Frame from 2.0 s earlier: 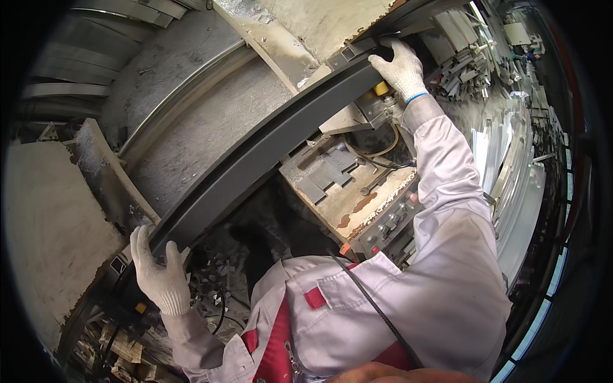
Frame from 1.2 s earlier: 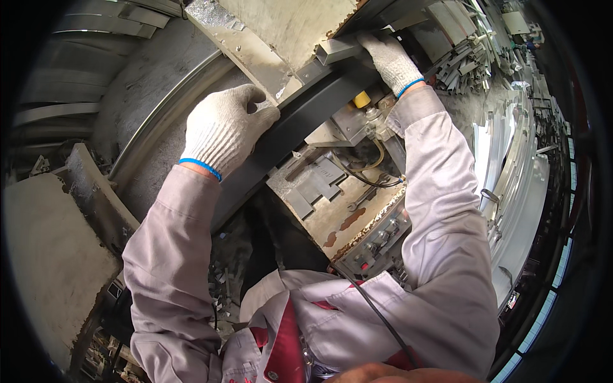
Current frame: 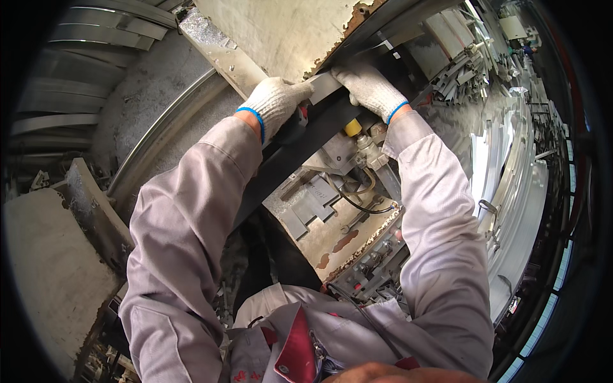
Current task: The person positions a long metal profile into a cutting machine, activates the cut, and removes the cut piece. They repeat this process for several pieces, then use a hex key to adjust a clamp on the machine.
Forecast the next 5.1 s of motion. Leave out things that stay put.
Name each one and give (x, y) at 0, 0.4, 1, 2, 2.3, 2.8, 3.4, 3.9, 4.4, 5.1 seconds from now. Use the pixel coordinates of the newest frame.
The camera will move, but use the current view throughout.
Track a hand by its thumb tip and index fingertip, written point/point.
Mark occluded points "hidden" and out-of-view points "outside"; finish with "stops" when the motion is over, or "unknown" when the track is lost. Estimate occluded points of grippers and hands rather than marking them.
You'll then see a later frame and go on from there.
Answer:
long dark metal profile: (263, 182) (263, 183) (268, 181) (276, 170) (272, 173) (275, 174) (282, 160) (282, 160) (282, 160) (203, 200)
left hand: (314, 88)/(307, 106) (310, 89)/(305, 104) (305, 89)/(302, 109) (314, 99)/(297, 87) (314, 97)/(296, 86) (315, 95)/(298, 87) (311, 87)/(291, 75) (290, 80)/(268, 62) (285, 88)/(270, 73) (288, 92)/(272, 72)
right hand: (332, 68)/(336, 79) (329, 67)/(331, 72) (330, 70)/(331, 72) (373, 71)/(365, 58) (379, 79)/(359, 60) (375, 83)/(355, 59) (388, 194)/(401, 168) (367, 174)/(371, 159) (366, 179)/(373, 157) (376, 45)/(363, 40)

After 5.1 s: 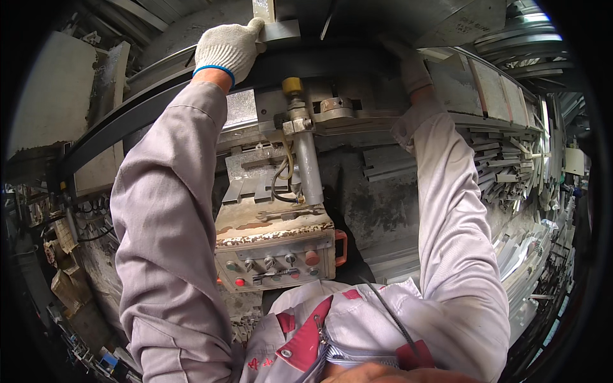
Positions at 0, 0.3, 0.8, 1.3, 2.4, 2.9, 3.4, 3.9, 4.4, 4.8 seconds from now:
long dark metal profile: (158, 100) (133, 119) (127, 116) (128, 112) (139, 108) (126, 119) (128, 116) (134, 105) (186, 89) (195, 89)
left hand: (261, 42)/(258, 23) (253, 41)/(252, 19) (253, 48)/(246, 34) (256, 46)/(252, 30) (254, 46)/(249, 28) (261, 43)/(262, 26) (268, 48)/(265, 26) (267, 51)/(260, 23) (272, 99)/(261, 107) (287, 104)/(270, 115)

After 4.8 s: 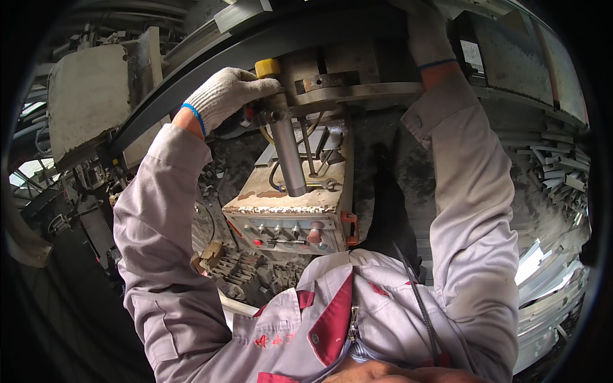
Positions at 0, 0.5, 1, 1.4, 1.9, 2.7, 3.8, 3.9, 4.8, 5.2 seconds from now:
long dark metal profile: (187, 86) (192, 75) (185, 88) (182, 89) (176, 92) (175, 90) (188, 89) (188, 86) (184, 62) (155, 96)
green and red tape measure: (241, 119) (238, 117) (244, 119) (230, 191) (251, 214) hidden (242, 238) (242, 241) hidden hidden
left hand: (276, 84)/(267, 94) (264, 87)/(265, 95) (264, 84)/(264, 92) (229, 156)/(235, 157) (243, 191)/(247, 192) (254, 186)/(256, 188) (251, 199)/(251, 199) (252, 197)/(252, 198) (254, 172)/(260, 174) (248, 169)/(254, 167)
right hand: (395, 1)/outside (389, 1)/outside (394, 0)/outside outside outside outside (428, 13)/outside (432, 9)/outside outside (424, 27)/(414, 2)

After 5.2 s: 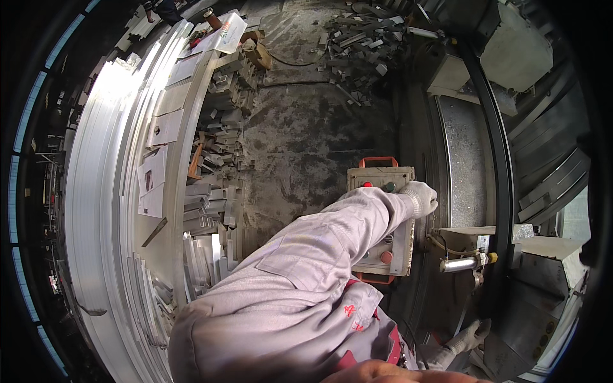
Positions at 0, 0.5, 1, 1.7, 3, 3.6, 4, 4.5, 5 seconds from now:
long dark metal profile: (499, 142) (502, 119) stops
green and red tape measure: hidden (325, 219) (286, 184) (215, 121) (187, 72) stops
metal hex key: hidden hidden hidden hidden hidden hidden hidden (237, 91) (259, 89)
left hand: (436, 204)/(429, 202) (334, 195)/(338, 207) (290, 164)/(297, 165) (218, 114)/(214, 121) (189, 80)/(181, 76) (192, 86)/(187, 79) (194, 86)/(189, 77) (195, 86)/(192, 76) (193, 79)/(184, 76)
right hand: (480, 322)/(488, 319) (374, 270)/(385, 256) (272, 187)/(285, 165) (279, 110)/(283, 104) (243, 96)/(244, 96) (235, 94)/(236, 91) (236, 96)/(236, 93) (238, 91)/(237, 90) (262, 93)/(263, 94)

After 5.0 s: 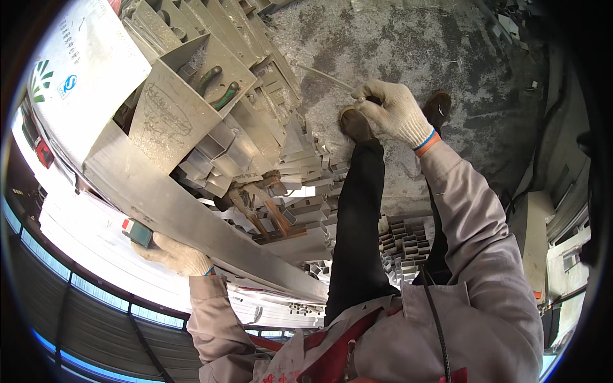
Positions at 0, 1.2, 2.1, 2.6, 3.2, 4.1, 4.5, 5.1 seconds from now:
green and red tape measure: (138, 233) (131, 196) hidden hidden hidden hidden hidden hidden
metal hex key: (333, 80) (478, 269) (459, 283) (450, 289) (491, 346) (521, 319) (532, 305) (534, 306)
left hand: (163, 228)/(139, 233) (210, 230)/(191, 224) (409, 109)/(394, 87) (409, 198)/(398, 186) (497, 340)/(506, 343) (502, 322)/(499, 319) (499, 322)/(496, 319) (521, 332)/(528, 331)
right hand: (363, 105)/(362, 98) (473, 283)/(473, 280) (423, 303)/(422, 299) (444, 298)/(444, 294) (480, 350)/(483, 348) (528, 319)/(530, 315) (541, 307)/(541, 301) (542, 307)/(540, 303)

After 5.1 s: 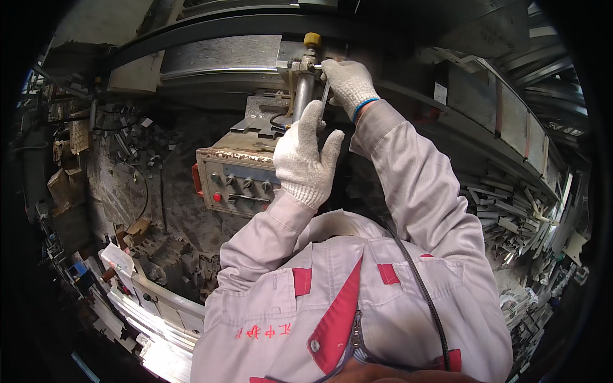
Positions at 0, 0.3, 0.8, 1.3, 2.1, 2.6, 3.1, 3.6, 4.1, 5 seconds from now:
metal hex key: (325, 94) (324, 88) (327, 71) (326, 72) (337, 81) (340, 77) (352, 95) (325, 97) (320, 80) (337, 109)
left hand: (337, 134)/(317, 105) (320, 113)/(320, 99) (322, 108)/(307, 112) (325, 117)/(313, 115) (336, 131)/(324, 125) (357, 107)/(346, 97) (359, 108)/(354, 110) (323, 111)/(316, 107) (306, 81)/(301, 86) (344, 128)/(336, 133)
right hand: (324, 64)/(322, 77) (326, 68)/(322, 78) (319, 88)/(329, 87) (312, 91)/(323, 86) (325, 97)/(327, 84) (332, 87)/(338, 75) (337, 75)/(334, 71) (319, 74)/(318, 87) (323, 66)/(321, 85) (318, 77)/(333, 87)

